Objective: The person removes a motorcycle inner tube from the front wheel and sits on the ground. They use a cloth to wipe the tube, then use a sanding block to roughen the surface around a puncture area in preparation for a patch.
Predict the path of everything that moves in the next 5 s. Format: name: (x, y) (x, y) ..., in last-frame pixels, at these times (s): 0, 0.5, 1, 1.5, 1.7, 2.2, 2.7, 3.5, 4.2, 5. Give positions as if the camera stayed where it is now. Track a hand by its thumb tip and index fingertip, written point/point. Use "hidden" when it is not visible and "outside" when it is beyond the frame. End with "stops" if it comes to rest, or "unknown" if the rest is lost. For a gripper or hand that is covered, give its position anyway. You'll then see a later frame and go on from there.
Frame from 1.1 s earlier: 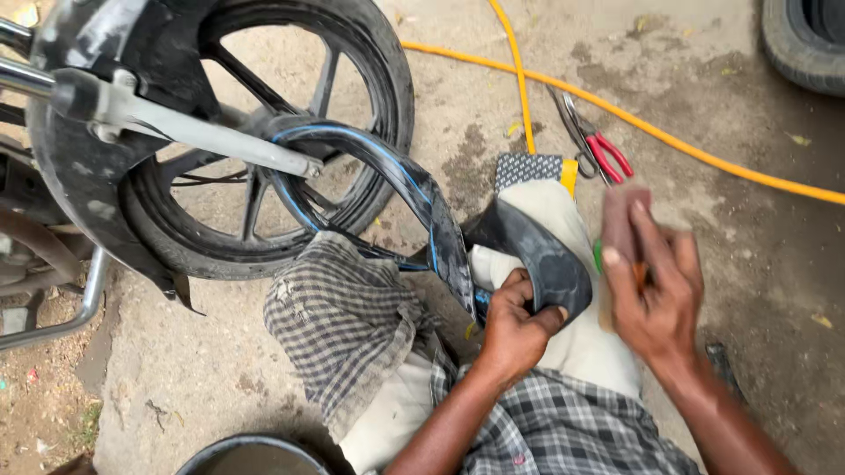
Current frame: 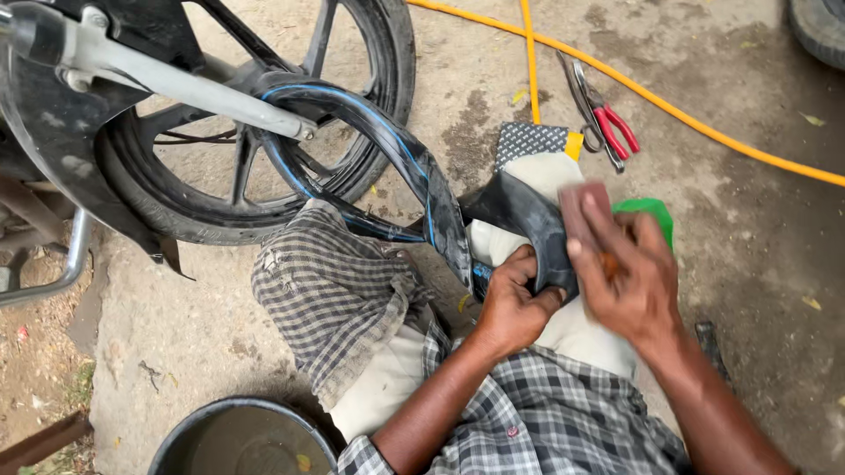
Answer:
black inner tube with blue stripe: (449, 218) (458, 209) (451, 218) (459, 224) (451, 201) (387, 141) (371, 244) (310, 249) (309, 253) (288, 259)
reddish-brown sanding block: (590, 235) (609, 178) (625, 199) (638, 210) (657, 212) (663, 238) (585, 207) (422, 248) (417, 274) (347, 291)
left hand: (570, 300)/(571, 283) (565, 292)/(576, 269) (565, 289)/(572, 265) (546, 300)/(555, 266) (485, 240)/(494, 236) (261, 23)/(343, 98) (361, 240)/(383, 249) (315, 346)/(300, 332) (390, 326)/(383, 331) (384, 330)/(383, 339)
right hand: (580, 261)/(596, 214) (601, 227)/(620, 182) (607, 211)/(625, 163) (629, 196)/(648, 157) (661, 208)/(671, 173) (667, 224)/(668, 195) (590, 203)/(584, 166) (424, 242)/(411, 200) (432, 298)/(423, 243) (356, 310)/(320, 273)

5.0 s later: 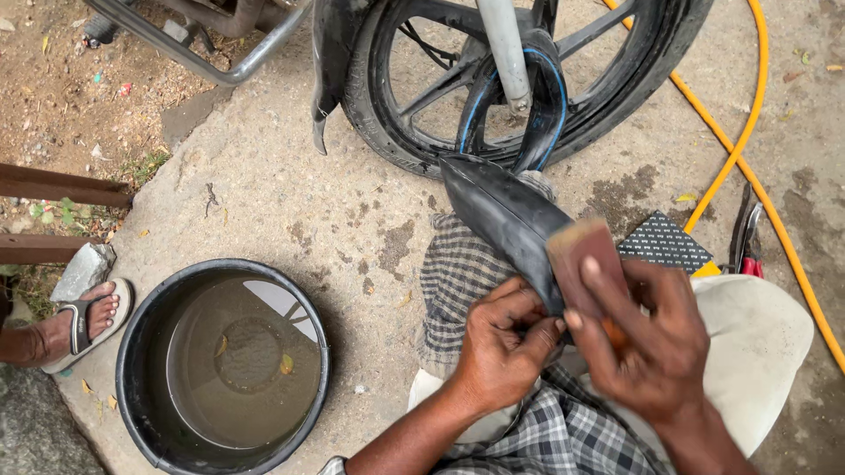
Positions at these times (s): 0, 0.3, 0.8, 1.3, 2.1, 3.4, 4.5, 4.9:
black inner tube with blue stripe: (502, 201) (497, 195) (507, 204) (503, 201) (524, 215) (519, 195) (536, 196) (569, 214)
reddish-brown sanding block: (593, 284) (585, 326) (603, 289) (578, 228) (606, 283) (613, 200) (619, 310) (686, 309)
left hand: (562, 330)/(554, 337) (547, 313)/(537, 320) (551, 320)/(546, 323) (551, 322)/(558, 313) (560, 342)/(558, 340) (555, 277)/(579, 288) (568, 281)/(589, 281) (572, 277)/(589, 287)
right hand: (574, 301)/(590, 253) (588, 310)/(606, 267) (587, 301)/(604, 258) (583, 292)/(597, 254) (580, 311)/(600, 272) (588, 263)/(616, 213) (599, 302)/(621, 256) (678, 322)/(717, 284)

